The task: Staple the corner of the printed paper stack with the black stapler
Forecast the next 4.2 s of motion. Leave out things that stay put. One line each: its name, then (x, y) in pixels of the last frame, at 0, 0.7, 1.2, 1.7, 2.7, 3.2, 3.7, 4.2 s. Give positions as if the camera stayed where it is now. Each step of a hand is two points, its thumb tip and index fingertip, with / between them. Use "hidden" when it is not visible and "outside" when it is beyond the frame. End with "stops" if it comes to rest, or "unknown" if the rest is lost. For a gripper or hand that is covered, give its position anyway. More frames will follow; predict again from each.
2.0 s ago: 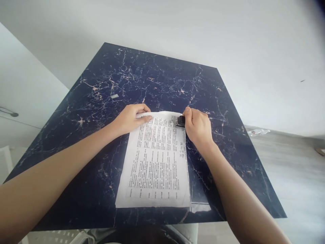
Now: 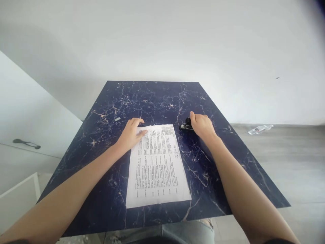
black stapler with orange button: (187, 125) (167, 124) (158, 134) (162, 136) (162, 136) (163, 131) (158, 128) (159, 128)
printed paper stack: (157, 164) (160, 152) stops
left hand: (146, 130)/(145, 125) (152, 151)/(154, 128) (152, 152)/(153, 125) (124, 118)/(143, 115) (104, 109)/(117, 109) (115, 109)/(131, 110) (130, 113)/(148, 123) (139, 120)/(150, 126)
right hand: (189, 112)/(191, 125) (165, 128)/(166, 118) (159, 139)/(155, 127) (172, 136)/(163, 133) unknown

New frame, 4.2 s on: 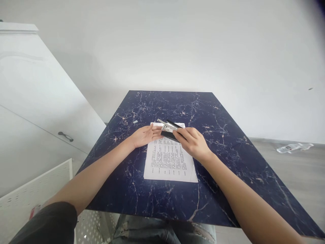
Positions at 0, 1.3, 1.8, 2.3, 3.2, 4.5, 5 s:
black stapler with orange button: (171, 130) (176, 130) (169, 142) (168, 144) (168, 144) (173, 138) (173, 138)
silver staple strip: (135, 122) (135, 122) (135, 122) (135, 122) hidden (159, 139) (160, 140)
silver staple strip: hidden (141, 115) (152, 125) (166, 139) (213, 125) stops
left hand: (155, 123)/(163, 128) (143, 117)/(141, 114) (154, 128)/(158, 126) (163, 142)/(159, 146) (141, 125)/(142, 123) (161, 139)/(164, 139) (162, 141)/(163, 140)
right hand: (182, 136)/(170, 133) (177, 136)/(178, 132) (170, 147)/(168, 137) (172, 140)/(167, 140) (214, 122)/(214, 121) (174, 143)/(171, 134) (174, 143)/(171, 135)

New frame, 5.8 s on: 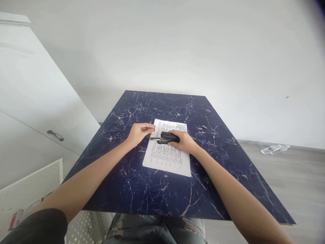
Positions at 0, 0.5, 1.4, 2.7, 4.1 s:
black stapler with orange button: (169, 138) (169, 138) (169, 138) (166, 141) (191, 128)
printed paper stack: (168, 148) (168, 148) (168, 148) (168, 148) (160, 145)
silver staple strip: (153, 129) (157, 138) (158, 138) hidden hidden
left hand: (155, 131)/(155, 128) (158, 140)/(159, 139) (158, 140)/(159, 139) (158, 143)/(163, 138) (148, 129)/(149, 125)
right hand: (169, 143)/(166, 136) (169, 143)/(167, 136) (169, 143)/(167, 136) (168, 146)/(166, 140) (192, 131)/(188, 124)

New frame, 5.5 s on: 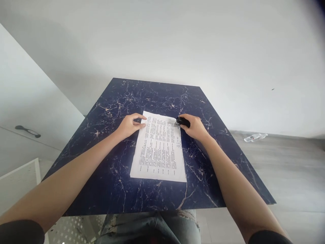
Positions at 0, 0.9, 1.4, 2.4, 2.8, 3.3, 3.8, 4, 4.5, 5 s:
black stapler with orange button: (183, 122) (182, 121) (181, 121) (178, 121) (178, 121) (178, 120) (177, 120) stops
right hand: (182, 125)/(177, 118) (182, 123)/(177, 116) (181, 124)/(175, 117) (180, 119)/(175, 117) (181, 117)/(175, 117) (182, 117)/(176, 117) (180, 118)/(175, 119) stops

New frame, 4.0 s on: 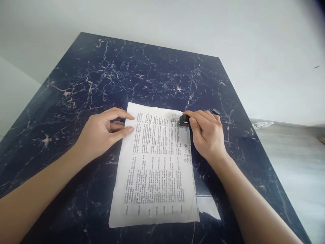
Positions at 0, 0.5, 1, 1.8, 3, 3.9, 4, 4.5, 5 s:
black stapler with orange button: (185, 121) (185, 120) (184, 121) (179, 122) (203, 116) (154, 155) (154, 156) (152, 159) (151, 157)
left hand: (134, 129)/(133, 121) (135, 129)/(133, 121) (134, 129)/(133, 121) (135, 129)/(133, 120) (142, 149)/(150, 136) (128, 130)/(142, 128) (127, 126)/(139, 125) (101, 100)/(125, 109) (98, 101)/(124, 112)
right hand: (193, 118)/(181, 116) (192, 118)/(180, 116) (191, 118)/(179, 116) (185, 122)/(175, 121) (202, 116)/(203, 112) (151, 167)/(154, 146) (160, 169)/(154, 154) (171, 175)/(157, 160) (160, 175)/(153, 157)

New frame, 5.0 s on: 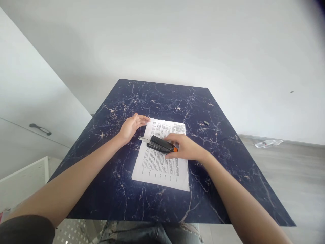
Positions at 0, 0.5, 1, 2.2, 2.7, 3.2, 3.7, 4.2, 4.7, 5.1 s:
black stapler with orange button: (162, 145) (161, 131) (172, 126) (166, 136) stops
silver staple strip: (206, 123) (206, 123) (206, 123) hidden hidden (202, 123) (202, 124) (200, 125) (188, 127) (194, 128)
left hand: (138, 112)/(148, 119) (147, 116)/(156, 124) (138, 112)/(138, 109) (149, 130)/(149, 131) (148, 126)/(147, 129) (145, 122)/(145, 126) (146, 122)/(145, 126) (147, 123)/(146, 125) (157, 141)/(159, 129) (157, 142)/(157, 131)
right hand: (167, 154)/(163, 144) (172, 140)/(160, 136) (172, 134)/(173, 132) (198, 120)/(197, 121) (197, 122)/(197, 123) (204, 121)/(205, 124) (204, 124)/(206, 125) (202, 126)/(201, 125) (185, 129)/(182, 126) (193, 130)/(187, 125)

